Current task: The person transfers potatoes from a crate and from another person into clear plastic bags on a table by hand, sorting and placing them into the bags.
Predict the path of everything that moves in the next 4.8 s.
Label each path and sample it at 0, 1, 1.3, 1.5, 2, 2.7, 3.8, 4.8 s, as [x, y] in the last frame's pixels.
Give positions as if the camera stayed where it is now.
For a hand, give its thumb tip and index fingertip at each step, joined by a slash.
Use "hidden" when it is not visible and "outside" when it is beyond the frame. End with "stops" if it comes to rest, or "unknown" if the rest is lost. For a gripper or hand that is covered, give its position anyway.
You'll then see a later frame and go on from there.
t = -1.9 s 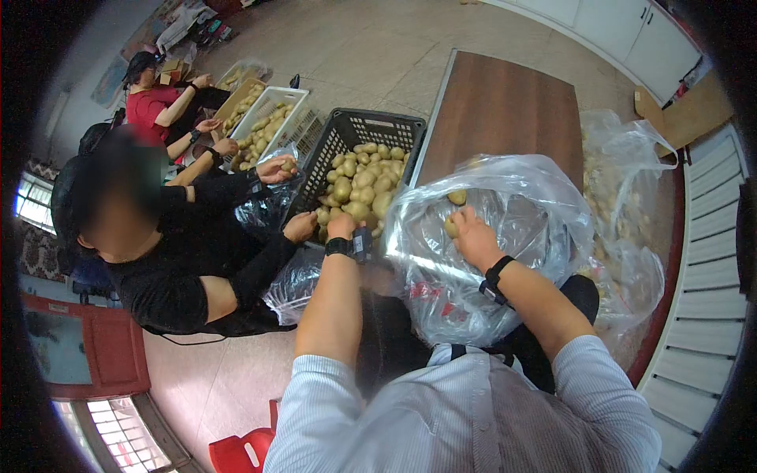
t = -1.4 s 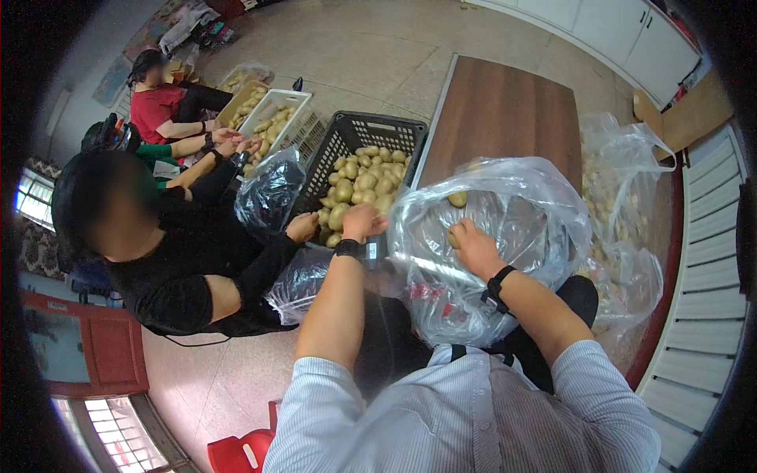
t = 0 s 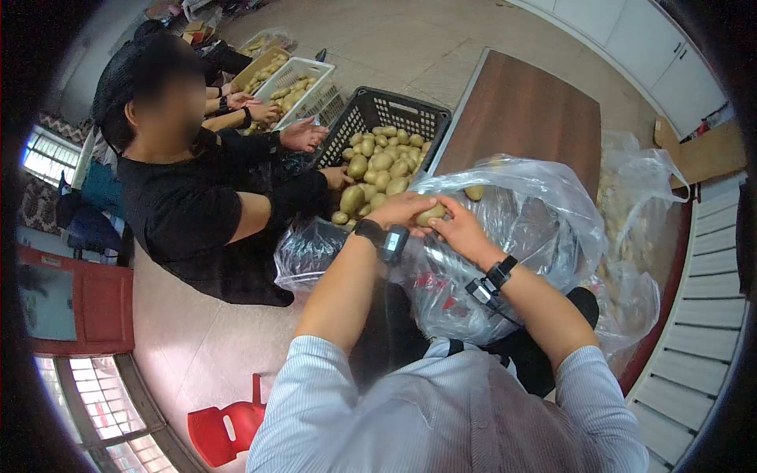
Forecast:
oval yellow potato: [431, 214] [374, 190] hidden hidden hidden hidden hidden hidden
small yellow potato: [474, 192] [474, 192] [472, 191] hidden hidden hidden [465, 216] hidden
left hand: [436, 201]/[437, 208] [372, 181]/[370, 186] [370, 180]/[377, 186] [383, 180]/[388, 184] [415, 189]/[416, 191] [415, 189]/[416, 191] [421, 193]/[421, 199] [381, 175]/[387, 175]
right hand: [431, 223]/[435, 199] [479, 216]/[482, 199] [482, 201]/[476, 187] [481, 203]/[472, 190] [478, 205]/[469, 191] [475, 205]/[471, 194] [464, 218]/[470, 207] [477, 206]/[481, 203]

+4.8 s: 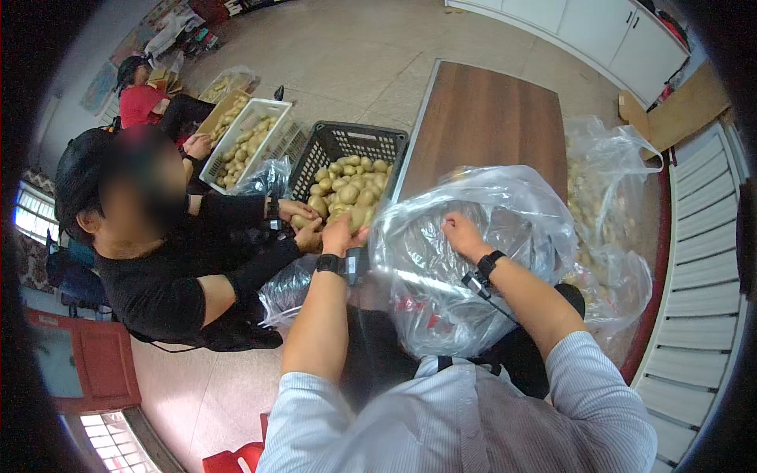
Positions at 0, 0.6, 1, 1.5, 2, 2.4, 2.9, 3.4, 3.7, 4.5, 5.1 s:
clear plastic bag, nearly empty: [473, 254] [473, 254] [473, 253] [475, 253] [476, 253] [471, 254] [471, 259] [464, 266] [470, 259] [447, 232] [305, 178]
small round potato: hidden hidden hidden hidden [443, 236] [393, 234] hidden hidden hidden hidden hidden
left hand: [345, 209]/[352, 208] [334, 235]/[330, 232] [392, 217]/[396, 222] [399, 220]/[401, 226] [397, 219]/[397, 227] [383, 214]/[394, 227] [336, 213]/[346, 218] [391, 240]/[369, 241] [386, 248]/[380, 249] [401, 216]/[401, 202] [223, 167]/[226, 156]
right hand: [444, 224]/[447, 219] [461, 192]/[461, 187] [459, 193]/[458, 189] [456, 212]/[457, 207] [436, 244]/[438, 229] [395, 236]/[401, 227] [424, 263]/[425, 250] [526, 236]/[540, 206] [555, 231]/[562, 213] [422, 273]/[406, 252] [479, 304]/[473, 280]

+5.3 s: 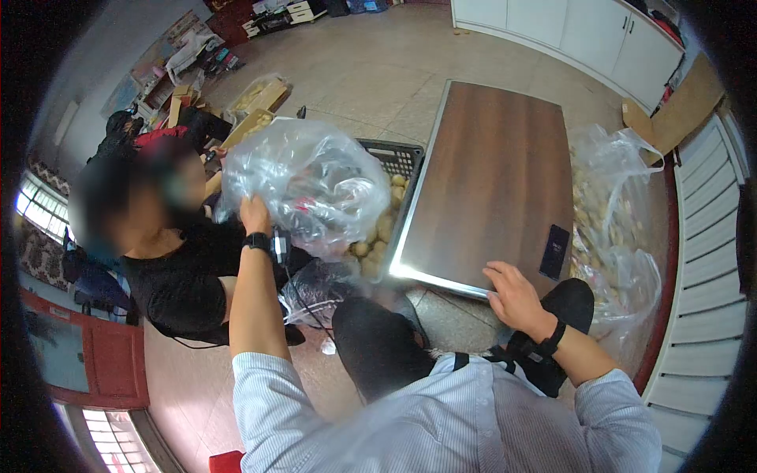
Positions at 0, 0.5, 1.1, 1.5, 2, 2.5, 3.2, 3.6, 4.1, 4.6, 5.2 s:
clear plastic bag, nearly empty: [310, 186] [295, 181] [230, 135] stops
left hand: [254, 194]/[257, 194] [283, 236]/[271, 228] [379, 254]/[382, 254] [417, 308]/[417, 289] [422, 273]/[434, 264] [416, 282]/[422, 277] [367, 299]/[362, 318] [431, 252]/[425, 253] [493, 175]/[484, 189] [556, 189]/[551, 200] [551, 366]/[546, 364]
right hand: [495, 296]/[490, 272] [531, 303]/[531, 277] [565, 299]/[572, 277] [566, 291]/[567, 269] [578, 286]/[578, 273] [581, 300]/[581, 289] [660, 361]/[658, 356] [683, 352]/[677, 354] [703, 320]/[692, 330] [689, 349]/[680, 355] [632, 290]/[630, 297]

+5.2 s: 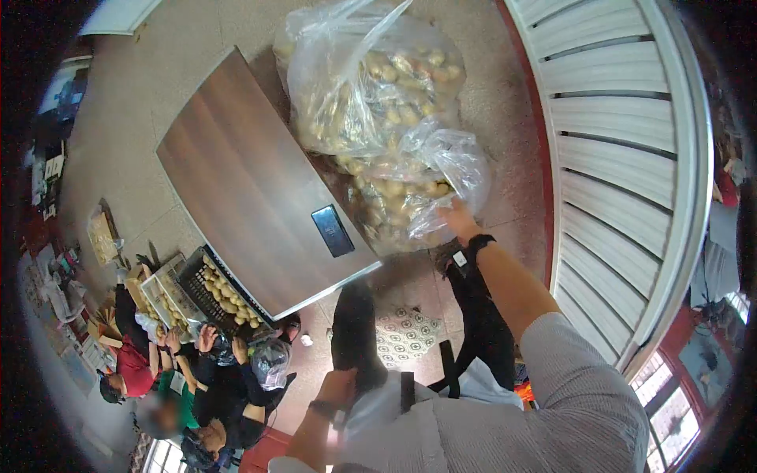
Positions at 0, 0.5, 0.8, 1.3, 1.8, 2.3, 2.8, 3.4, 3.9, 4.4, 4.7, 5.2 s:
clear plastic bag full of potatoes: [414, 189] [416, 196] [416, 193] [410, 201] [427, 215] [443, 207] [462, 219] [519, 285] [519, 457] outside [172, 401] [175, 361]
left hand: [352, 385]/[353, 379] [346, 370]/[346, 383] [349, 370]/[345, 385] [352, 372]/[351, 385] [442, 283]/[434, 276] [443, 256]/[436, 257] [456, 293]/[447, 300] [496, 375]/[485, 379] outside unknown
right hand: [439, 208]/[450, 200] [450, 189]/[444, 193] [429, 221]/[430, 217] [441, 190]/[447, 183] [446, 267]/[445, 265] [482, 275]/[482, 256] [528, 284]/[531, 289] [620, 304]/[619, 326] unknown

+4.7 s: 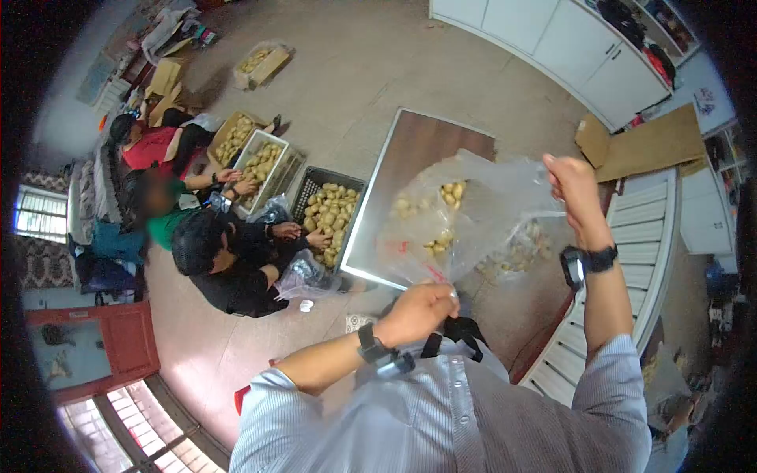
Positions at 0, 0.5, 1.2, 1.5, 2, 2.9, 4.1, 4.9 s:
clear plastic bag full of potatoes: [447, 221] [405, 214] [394, 223] [394, 220] [406, 211] [401, 222] stops
left hand: [453, 301]/[449, 312] [368, 278]/[377, 283] [348, 305]/[358, 311] [348, 285]/[358, 289] [354, 275]/[358, 278] [348, 296]/[351, 301] [364, 298]/[358, 286] [347, 286]/[349, 281]
right hand: [548, 157]/[558, 181] [414, 119]/[424, 133] [351, 144]/[367, 154] [377, 133]/[389, 145] [430, 114]/[436, 118] [446, 268]/[439, 248] [449, 302]/[459, 295] [452, 297]/[445, 300]

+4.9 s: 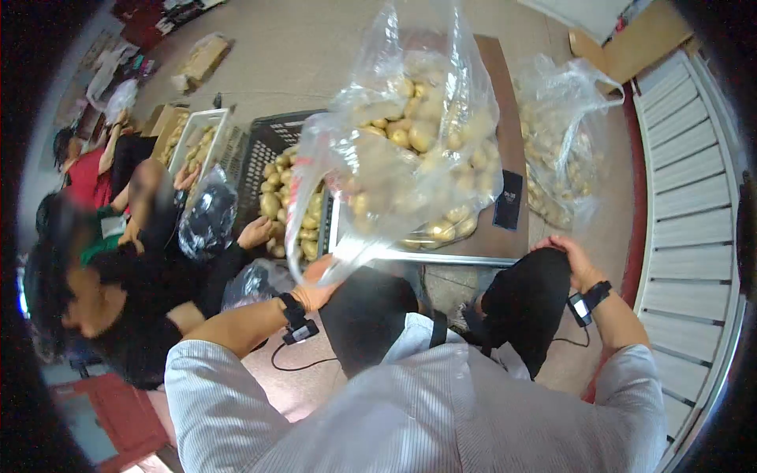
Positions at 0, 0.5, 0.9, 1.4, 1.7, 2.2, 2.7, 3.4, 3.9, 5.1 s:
clear plastic bag full of potatoes: [414, 160] [414, 160] [414, 160] [414, 160] [421, 146] [413, 141] [422, 153] [414, 138] [418, 148] [417, 156]
left hand: [346, 275]/[348, 266] [338, 290]/[338, 276] [347, 299]/[340, 280] [173, 353]/[186, 333] [327, 205]/[354, 188] [359, 155]/[356, 147] [352, 156]/[343, 157] [383, 164]/[373, 149] [364, 179]/[348, 181] [395, 223]/[390, 210]
right hand: [555, 236]/[540, 248] [545, 260]/[526, 263] [492, 260]/[501, 237] [475, 280]/[485, 236] [415, 197]/[422, 155] [415, 243]/[413, 215] [432, 247]/[432, 232] [347, 137]/[352, 125] [499, 90]/[501, 94] [450, 257]/[451, 239]

